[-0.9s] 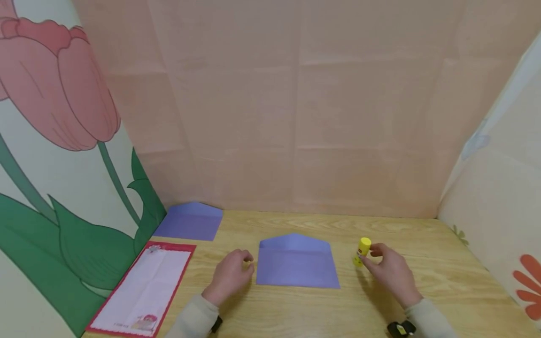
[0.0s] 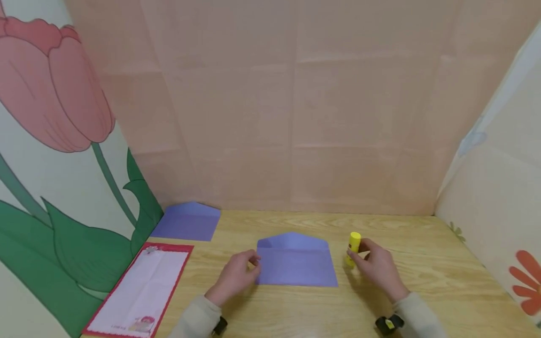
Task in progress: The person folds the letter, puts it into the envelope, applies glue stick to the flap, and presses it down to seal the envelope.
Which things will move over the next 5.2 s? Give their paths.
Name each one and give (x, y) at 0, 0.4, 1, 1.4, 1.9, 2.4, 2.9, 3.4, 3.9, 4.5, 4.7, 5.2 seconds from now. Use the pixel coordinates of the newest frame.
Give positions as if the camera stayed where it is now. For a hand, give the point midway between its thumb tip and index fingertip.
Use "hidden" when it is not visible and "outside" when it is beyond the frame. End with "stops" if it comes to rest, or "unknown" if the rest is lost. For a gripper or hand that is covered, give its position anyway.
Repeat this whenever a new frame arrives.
purple envelope: (295, 262) (295, 262) (295, 262) (295, 262) (295, 262) (295, 262) (295, 262) (294, 261) (301, 264) (308, 261) (309, 261) (305, 264)
yellow glue stick: (353, 251) (332, 255) (298, 270) (295, 270) (295, 272) (303, 268) (313, 259) (310, 249) (283, 246) (269, 249) (275, 249) (284, 251)
yellow glue stick cap: (355, 238) (330, 241) (291, 254) (288, 254) (279, 248) (249, 258) (246, 262) stops
left hand: (270, 264) (282, 260) (306, 256) (302, 256) (293, 251) (260, 262) (263, 263) (286, 292) (296, 300) stops
right hand: (360, 250) (340, 255) (304, 272) (302, 273) (305, 278) (310, 274) (319, 260) (316, 249) (289, 245) (277, 250) (280, 251) (290, 252)

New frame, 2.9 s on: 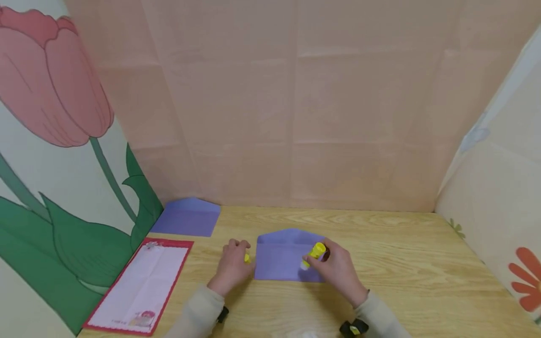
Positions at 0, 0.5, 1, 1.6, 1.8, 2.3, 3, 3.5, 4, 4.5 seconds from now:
purple envelope: (292, 257) (294, 257) (302, 261) (308, 257) (309, 257) (306, 260) stops
yellow glue stick: (314, 255) (310, 245) (283, 243) (269, 246) (275, 246) (284, 247) (302, 248) (315, 247) (307, 249) (328, 245)
left hand: (263, 260) (286, 288) (296, 296) stops
right hand: (319, 256) (316, 246) (290, 242) (277, 246) (281, 247) (291, 249) (309, 249) (319, 249) (313, 250) (335, 246)

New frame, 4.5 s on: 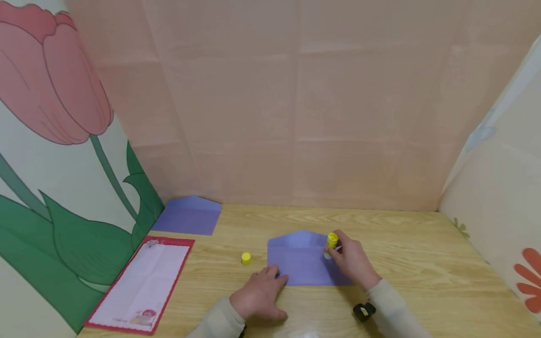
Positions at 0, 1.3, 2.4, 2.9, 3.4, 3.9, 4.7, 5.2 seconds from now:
yellow glue stick: (330, 245) (337, 245) (323, 245) (308, 248) (314, 247) (332, 246) (336, 245) (306, 244)
right hand: (337, 245) (343, 245) (328, 245) (314, 250) (320, 247) (338, 246) (342, 244) (313, 246)

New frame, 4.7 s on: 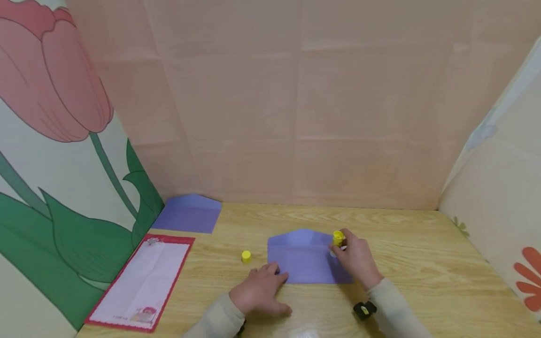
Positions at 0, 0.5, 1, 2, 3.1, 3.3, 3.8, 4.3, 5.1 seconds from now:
yellow glue stick: (336, 243) (307, 243) (281, 242) (304, 247) (344, 242) (342, 242) (328, 237) (314, 240) (295, 252)
left hand: (300, 295) (301, 295) (300, 296) (301, 295) (300, 290) (300, 288) (299, 277) (312, 260) (303, 247)
right hand: (342, 243) (313, 245) (287, 245) (310, 248) (350, 242) (347, 242) (337, 234) (326, 237) (306, 258)

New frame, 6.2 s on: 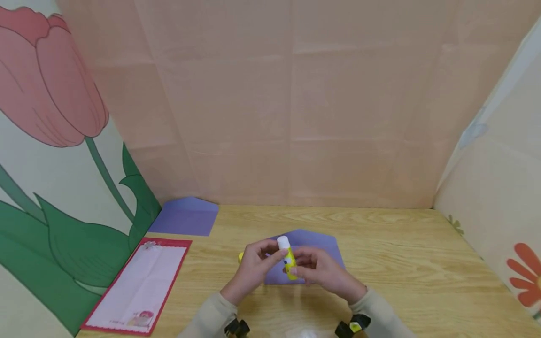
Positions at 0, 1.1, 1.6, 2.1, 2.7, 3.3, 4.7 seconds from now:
yellow glue stick: (288, 258) (295, 263) (292, 263) (297, 265) (297, 269) (310, 270) (363, 245)
yellow glue stick cap: (241, 257) (259, 251) (273, 252) (276, 256) (283, 263) (299, 255) (366, 236)
left hand: (297, 250) (269, 250) (280, 251) (284, 256) (291, 263) (294, 262) (279, 260)
right hand: (299, 265) (304, 272) (301, 270) (306, 271) (308, 274) (319, 274) (366, 271)

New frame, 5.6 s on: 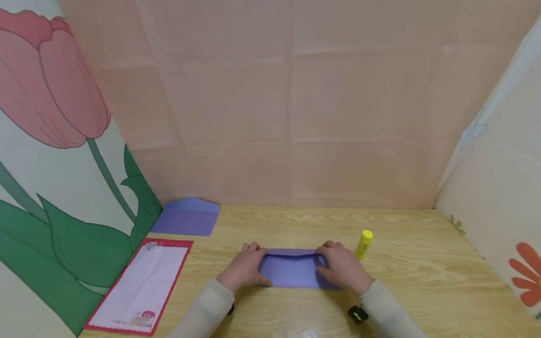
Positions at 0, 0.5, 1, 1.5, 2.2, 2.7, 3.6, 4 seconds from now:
left hand: (281, 269) (290, 273) (297, 274) (282, 272) (294, 276) (291, 275) (277, 273) (285, 272)
right hand: (327, 261) (321, 268) (314, 270) (337, 265) (327, 267) (326, 268) (335, 268) (321, 267)

